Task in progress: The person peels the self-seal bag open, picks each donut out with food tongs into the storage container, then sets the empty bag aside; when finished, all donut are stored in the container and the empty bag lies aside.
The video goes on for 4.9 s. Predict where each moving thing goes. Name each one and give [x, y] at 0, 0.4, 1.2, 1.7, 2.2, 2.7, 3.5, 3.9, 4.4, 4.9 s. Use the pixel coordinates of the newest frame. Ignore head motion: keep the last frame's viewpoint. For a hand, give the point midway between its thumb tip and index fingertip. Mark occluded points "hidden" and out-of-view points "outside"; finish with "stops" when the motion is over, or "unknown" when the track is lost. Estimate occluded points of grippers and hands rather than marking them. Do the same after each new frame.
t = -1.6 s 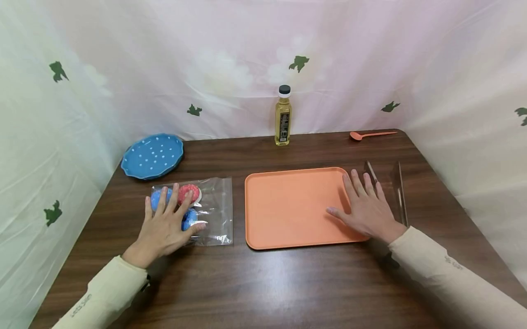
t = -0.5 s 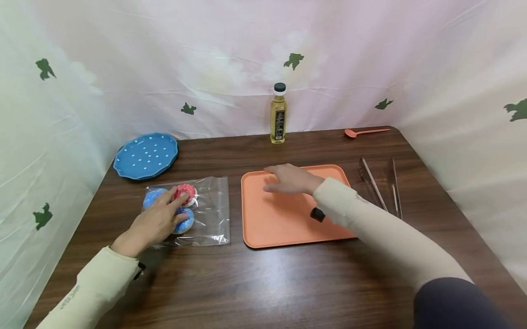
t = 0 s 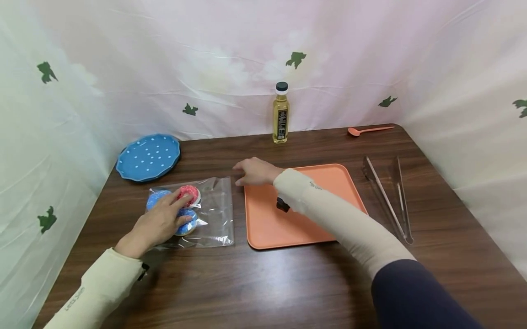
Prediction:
right hand: [236, 176] [224, 179] [225, 181] [233, 183] [223, 192] [227, 191] [224, 200] [228, 202] [238, 202] [226, 216]

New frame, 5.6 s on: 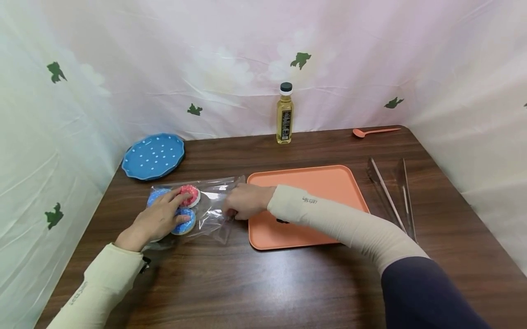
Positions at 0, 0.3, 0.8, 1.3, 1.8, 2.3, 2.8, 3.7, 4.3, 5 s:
metal food tongs: [397, 200] [397, 200] [397, 200] [397, 200] [397, 200] [397, 200] [397, 200] [397, 200] [397, 192] [399, 184]
left hand: [193, 207] [193, 207] [192, 208] [193, 207] [194, 210] [196, 208] [196, 213] [200, 216] [198, 214] [193, 202]
right hand: [235, 220] [228, 231] [237, 234] [245, 227] [250, 214] [318, 202] [379, 198] [410, 222] [416, 214] [418, 203]

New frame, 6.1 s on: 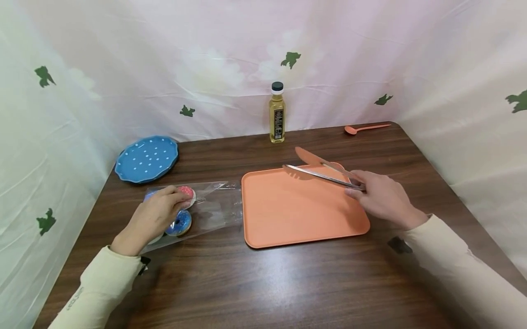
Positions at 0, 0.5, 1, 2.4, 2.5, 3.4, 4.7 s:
metal food tongs: [329, 173] [293, 183] [262, 191] [226, 191] [225, 191] [220, 191] [243, 198]
red sprinkled donut: [186, 193] [186, 193] [186, 193] [186, 193] [186, 193] hidden [205, 201]
right hand: [352, 184] [317, 188] [286, 193] [249, 194] [248, 194] [246, 196] [267, 199]

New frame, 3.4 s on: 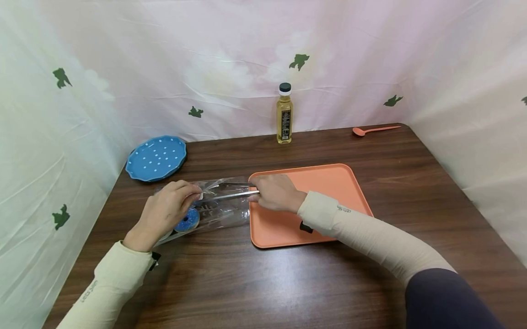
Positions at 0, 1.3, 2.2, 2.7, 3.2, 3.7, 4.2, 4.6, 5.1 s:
metal food tongs: [227, 190] [249, 197] [256, 194] [276, 189] [297, 188] [309, 187] [318, 185] [321, 182] [295, 183]
red sprinkled donut: hidden [212, 200] [222, 195] [243, 189] [263, 186] [275, 184] [284, 180] stops
right hand: [252, 196] [273, 200] [275, 200] [299, 198] [320, 199] [334, 197] [344, 195] [343, 191] [316, 191]

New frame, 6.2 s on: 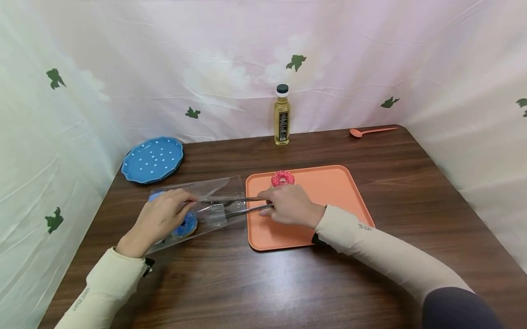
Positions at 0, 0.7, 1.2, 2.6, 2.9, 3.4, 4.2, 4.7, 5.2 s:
metal food tongs: [238, 206] [216, 214] [223, 208] [251, 197] [265, 193] [289, 190] [329, 185] [343, 186] [350, 185]
blue sprinkled donut: [185, 224] [185, 224] [189, 218] [219, 200] [232, 195] [256, 188] [294, 179] [309, 179] [317, 177]
right hand: [262, 209] [243, 215] [249, 210] [272, 202] [286, 197] [315, 198] [356, 198] [371, 197] [375, 195]

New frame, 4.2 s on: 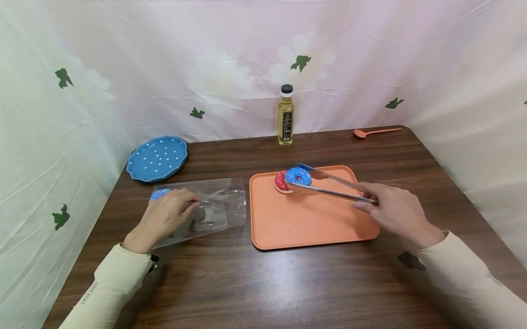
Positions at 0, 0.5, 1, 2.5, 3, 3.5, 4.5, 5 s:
metal food tongs: [333, 185] [347, 186] [354, 185] [300, 180] [277, 192] [246, 201] [208, 207] [202, 206]
blue sprinkled donut: [298, 178] [313, 178] [321, 177] stops
right hand: [360, 198] [375, 197] [379, 195] [323, 186] [298, 196] [271, 205] [227, 205] [219, 208]

